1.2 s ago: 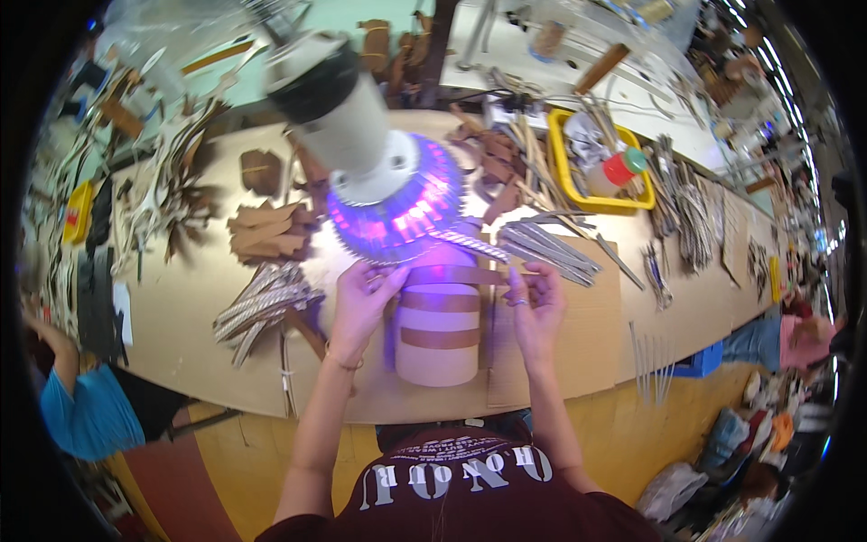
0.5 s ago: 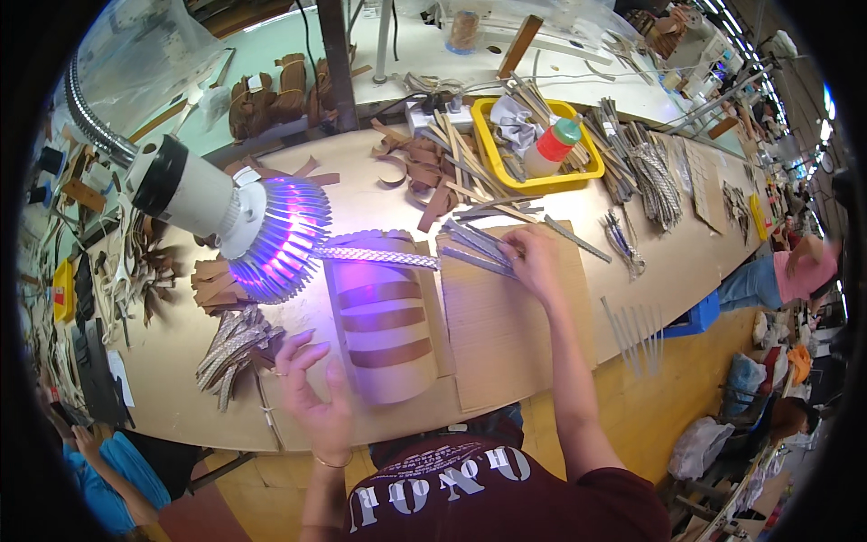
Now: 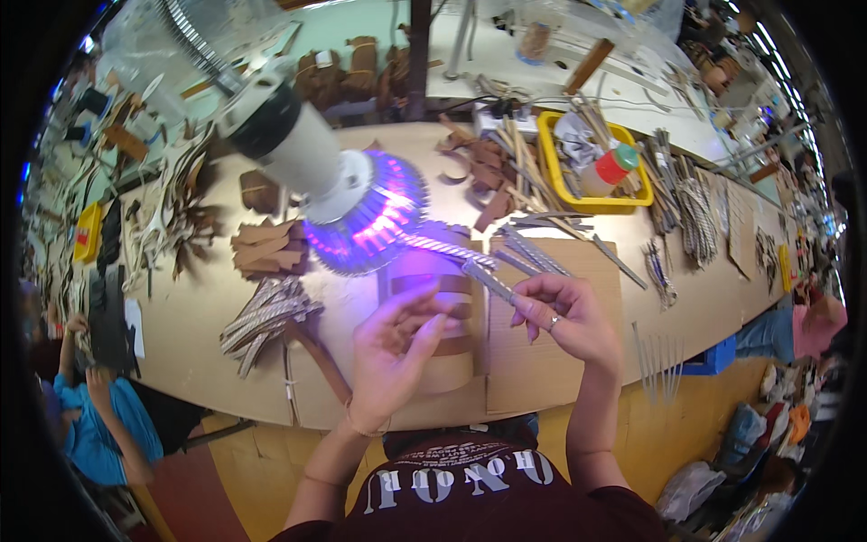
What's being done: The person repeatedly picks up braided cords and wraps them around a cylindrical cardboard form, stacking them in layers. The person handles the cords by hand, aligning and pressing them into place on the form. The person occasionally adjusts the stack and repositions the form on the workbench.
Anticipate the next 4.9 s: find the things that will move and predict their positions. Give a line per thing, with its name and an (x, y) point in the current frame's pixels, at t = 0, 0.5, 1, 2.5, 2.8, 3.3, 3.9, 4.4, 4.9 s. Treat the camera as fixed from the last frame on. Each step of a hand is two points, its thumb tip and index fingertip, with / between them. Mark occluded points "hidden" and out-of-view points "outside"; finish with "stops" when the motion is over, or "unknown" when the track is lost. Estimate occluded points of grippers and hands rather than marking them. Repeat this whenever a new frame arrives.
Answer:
silver braided cord: (499, 289) (440, 304) (423, 329) (414, 284) (408, 283) (422, 285) (436, 284) (434, 286) (428, 290)
left hand: (439, 321)/(436, 289) (361, 265)/(367, 251) (424, 334)/(427, 320) (427, 326)/(415, 299) (424, 325)/(406, 293) (425, 329)/(408, 290) (401, 327)/(385, 293) (390, 326)/(373, 292) (383, 329)/(371, 296)
right hand: (518, 301)/(510, 298) (484, 267)/(443, 295) (461, 329)/(458, 322) (431, 284)/(436, 278) (427, 278)/(433, 275) (483, 290)/(504, 276) (468, 285)/(486, 287) (460, 281)/(468, 284) (456, 284)/(470, 280)

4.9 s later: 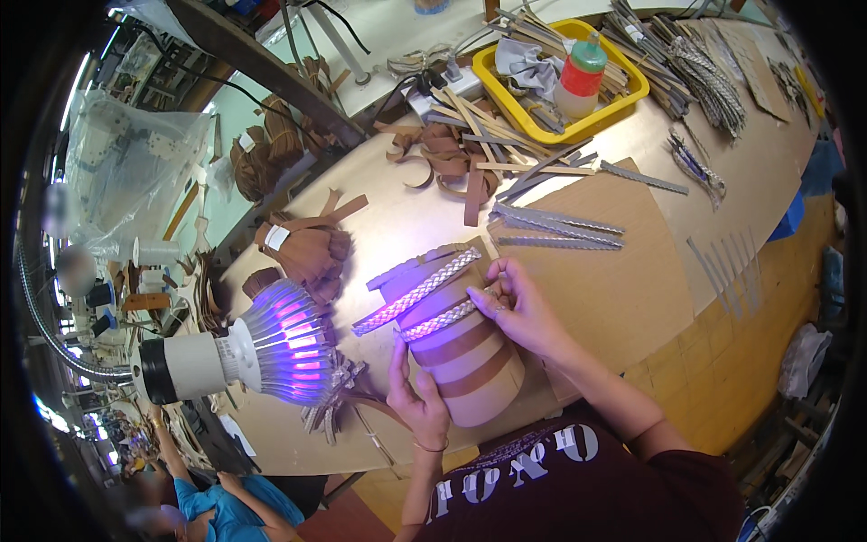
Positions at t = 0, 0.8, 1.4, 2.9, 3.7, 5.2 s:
silver braided cord: (440, 320) (455, 298) (427, 279) (420, 283) stops
silver braided cord: hidden hidden hidden (547, 293) (499, 368) (460, 342)
left hand: (420, 369)/(399, 341) (411, 365)/(410, 334) (406, 329)/(390, 305) (487, 356)/(464, 315) (431, 373)/(437, 358) (434, 368)/(423, 350)
right hand: (471, 293)/(487, 280) (515, 267)/(497, 263) (456, 250)/(461, 239) (588, 305)/(580, 309) (537, 370)/(538, 360) (456, 345)/(460, 329)

